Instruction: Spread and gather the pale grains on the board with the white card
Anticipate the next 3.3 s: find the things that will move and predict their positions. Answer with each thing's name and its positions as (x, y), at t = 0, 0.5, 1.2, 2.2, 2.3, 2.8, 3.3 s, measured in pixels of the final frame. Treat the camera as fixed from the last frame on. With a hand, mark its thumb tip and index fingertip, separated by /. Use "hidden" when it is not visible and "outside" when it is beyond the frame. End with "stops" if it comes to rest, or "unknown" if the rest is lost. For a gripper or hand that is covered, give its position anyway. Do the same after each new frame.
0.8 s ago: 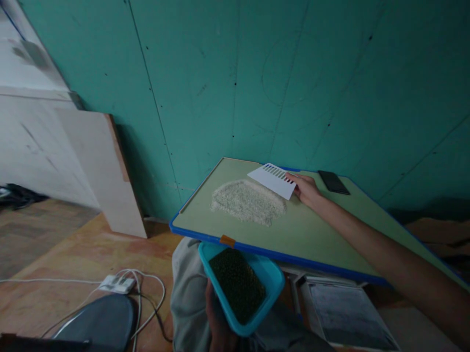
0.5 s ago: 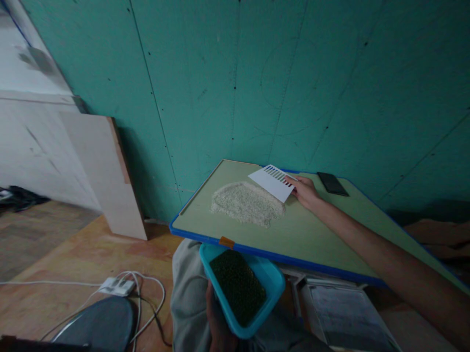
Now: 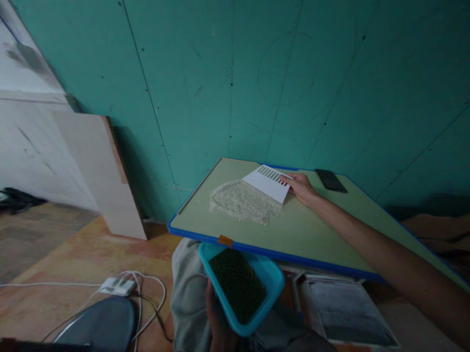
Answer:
white slotted card: (267, 183) (279, 179) (266, 184) (282, 179) (283, 179) (287, 176) (287, 176)
left hand: (218, 285)/(216, 275) (219, 283)/(219, 273) (218, 286)/(219, 274) (218, 285)/(220, 273) (219, 286)/(221, 273) (220, 280)/(221, 272) (221, 278)/(230, 273)
right hand: (276, 177)/(279, 179) (286, 174)/(291, 175) (273, 175)/(277, 180) (293, 174)/(295, 175) stops

